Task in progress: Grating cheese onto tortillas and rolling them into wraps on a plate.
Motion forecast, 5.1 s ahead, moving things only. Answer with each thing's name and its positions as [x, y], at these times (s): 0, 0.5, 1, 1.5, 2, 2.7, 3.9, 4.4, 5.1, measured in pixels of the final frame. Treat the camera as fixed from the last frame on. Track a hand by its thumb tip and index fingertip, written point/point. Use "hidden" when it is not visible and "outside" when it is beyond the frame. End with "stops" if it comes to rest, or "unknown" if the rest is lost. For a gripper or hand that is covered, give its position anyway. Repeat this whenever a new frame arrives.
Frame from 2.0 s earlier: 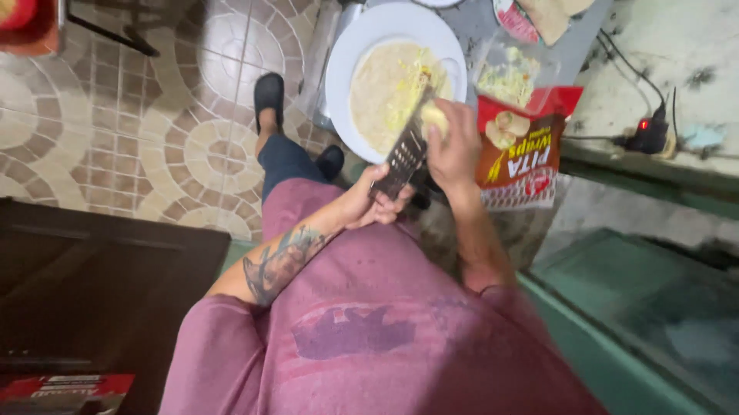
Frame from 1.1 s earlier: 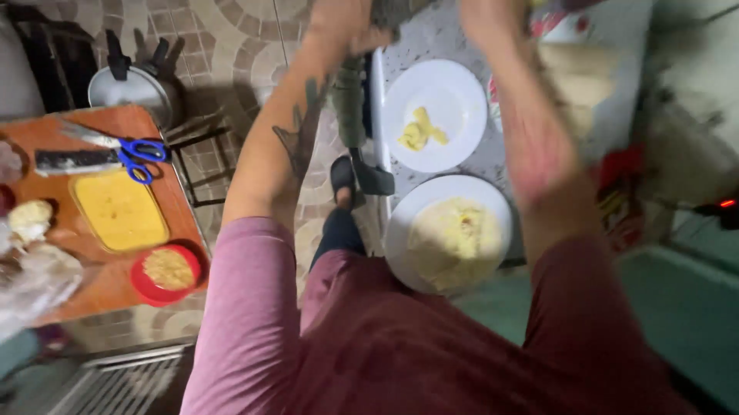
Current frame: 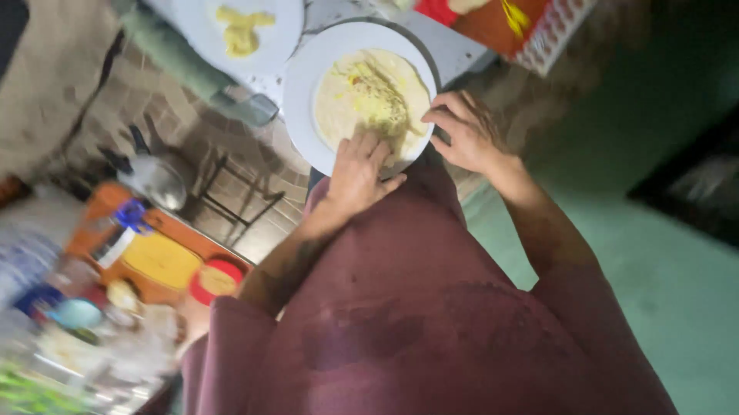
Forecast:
filled tortilla wrap: [372, 104] [370, 96] [362, 88] [367, 93] [360, 99] [363, 95] [370, 119] [369, 123] [369, 126]
left hand: [402, 175]/[391, 151] [392, 149]/[382, 157] [392, 132]/[375, 152] [399, 141]/[401, 122] [393, 139]/[400, 124] [387, 148]/[394, 133] [384, 118]/[391, 92] [381, 120]/[396, 90] [379, 118]/[387, 101]
right hand: [433, 137]/[424, 119] [429, 133]/[416, 114] [397, 113]/[408, 104] [413, 115]/[429, 87] [399, 116]/[402, 116] [397, 128]/[394, 126] [394, 125]/[401, 106] [390, 126]/[397, 108] [389, 128]/[393, 115]

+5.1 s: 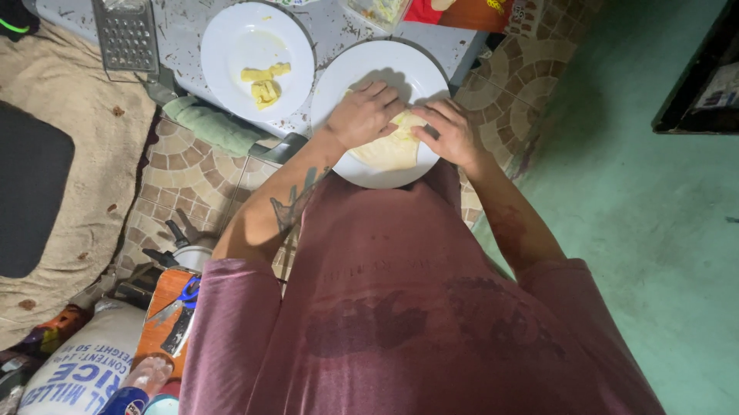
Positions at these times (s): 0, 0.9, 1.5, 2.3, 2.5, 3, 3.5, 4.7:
filled tortilla wrap: [388, 136] [389, 138] [390, 139] [388, 143] [389, 144] [390, 140] [392, 128] [377, 120]
left hand: [396, 123]/[399, 105] [396, 124]/[397, 110] [395, 128]/[398, 115] [388, 135]/[389, 128] [387, 132]/[390, 132] [387, 134]/[389, 125] [395, 107]/[404, 102] [408, 123]/[408, 110]
right hand: [410, 125]/[411, 111] [412, 147]/[413, 141] [412, 134]/[408, 116] [409, 135]/[409, 129] [410, 139]/[409, 132] [407, 138]/[406, 124] [432, 116]/[427, 111] [420, 122]/[418, 116]

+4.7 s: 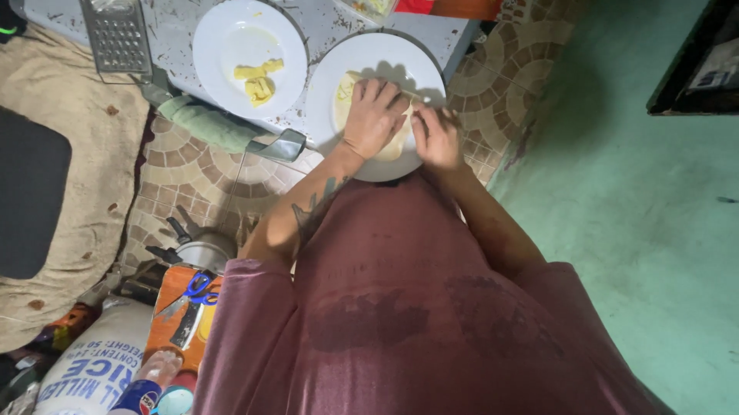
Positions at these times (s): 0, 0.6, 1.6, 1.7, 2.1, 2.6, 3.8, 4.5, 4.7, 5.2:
filled tortilla wrap: [374, 115] [376, 115] [374, 121] [372, 117] [366, 110] [384, 127] [382, 127] [378, 130] [381, 131] [386, 133]
left hand: [404, 117]/[404, 104] [409, 122]/[408, 98] [407, 119]/[401, 113] [409, 119]/[401, 109] [420, 146]/[417, 143] [384, 110]/[386, 86] [386, 106]/[392, 89] [393, 116]/[394, 106] [398, 116]/[396, 115] [397, 125]/[395, 120]
right hand: [416, 116]/[414, 110] [407, 106]/[412, 94] [405, 110]/[401, 95] [403, 111]/[400, 95] [401, 113]/[401, 96] [401, 111]/[399, 105] [400, 114]/[395, 99] [408, 121]/[402, 120] [411, 123]/[407, 119] [414, 127]/[409, 127]

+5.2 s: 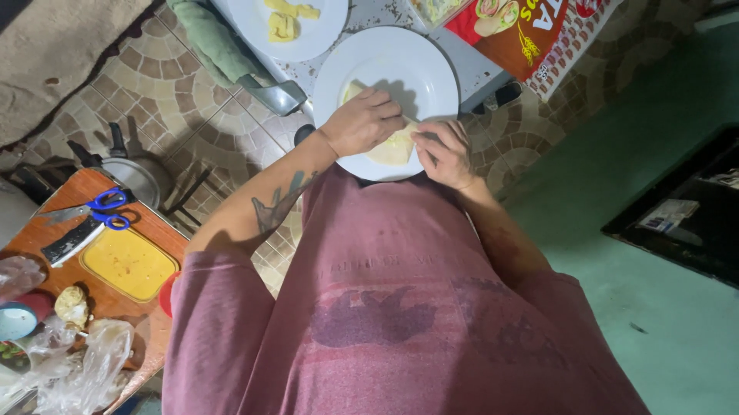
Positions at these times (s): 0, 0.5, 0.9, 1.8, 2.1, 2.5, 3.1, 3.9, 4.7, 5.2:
filled tortilla wrap: [387, 131] [386, 135] [381, 133] [373, 132] [367, 125] [369, 121] [366, 124] [365, 135] stops
left hand: [401, 128]/[400, 124] [388, 138]/[394, 121] [364, 125]/[394, 95] [362, 100]/[392, 83] [336, 123]/[334, 100] [357, 132]/[349, 122] [370, 168]/[364, 154] [369, 179]/[366, 171] [362, 185]/[358, 174] [320, 168]/[321, 169]
right hand: [415, 139]/[411, 137] [409, 137]/[410, 131] [402, 138]/[402, 125] [385, 140]/[388, 117] [385, 138]/[381, 116] [387, 140]/[396, 97] [383, 144]/[381, 114] [377, 158]/[378, 127] [371, 160]/[373, 130] [376, 152]/[375, 121]

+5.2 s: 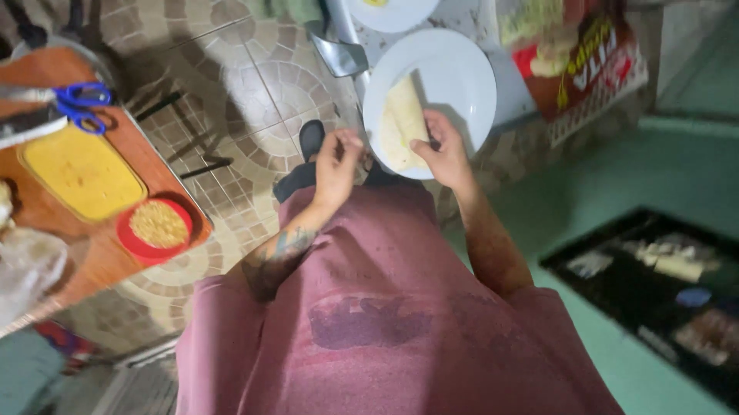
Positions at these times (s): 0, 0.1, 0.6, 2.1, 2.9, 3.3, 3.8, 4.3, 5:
filled tortilla wrap: [404, 122] [409, 116] [475, 79] [521, 48] [537, 72] [538, 39] outside outside outside
clear plastic tub of shredded cabbage: [533, 20] [533, 20] [533, 20] [533, 20] [533, 20] [533, 20] [533, 20] [533, 20] [554, 9]
left hand: [359, 139]/[357, 140] [348, 119]/[356, 116] [454, 66]/[502, 42] [506, 43]/[507, 19] [547, 33]/[535, 60] [567, 1]/[554, 14] outside outside [364, 136]/[366, 131]
right hand: [412, 141]/[420, 112] [421, 137]/[428, 106] [481, 105]/[489, 66] [511, 90]/[520, 54] [558, 76]/[566, 30] [551, 47]/[559, 19] outside outside [584, 15]/[575, 15]

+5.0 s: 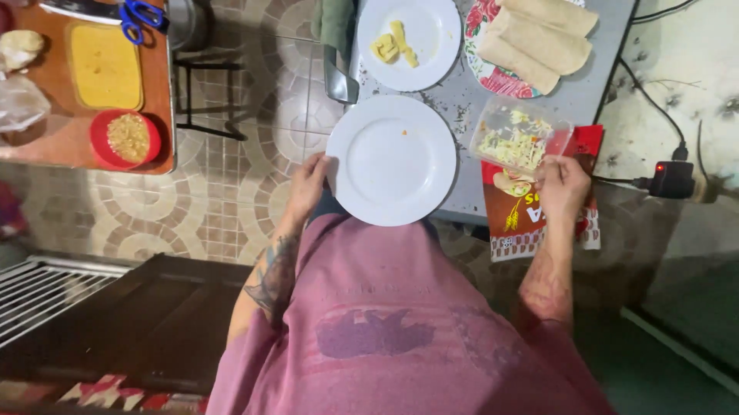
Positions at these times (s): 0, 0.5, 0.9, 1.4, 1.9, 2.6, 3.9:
small white plate with egg strips: [408, 38] [409, 38] [420, 47] [397, 37] [242, 162] [66, 177] [73, 129]
clear plastic tub of shredded cabbage: [520, 138] [508, 140] [522, 146] [501, 125] [429, 89] [113, 21] [102, 69]
left hand: [326, 156]/[334, 156] [367, 45]/[361, 43] [378, 38]/[374, 39] [346, 40]/[347, 36] [217, 201]/[211, 188] [68, 208]/[67, 205] [60, 171]/[64, 171]
right hand: [553, 162]/[546, 159] [543, 173]/[555, 171] [547, 182]/[554, 181] [535, 149]/[532, 144] [467, 108]/[467, 106] [119, 13]/[115, 13] [335, 259]/[335, 248]

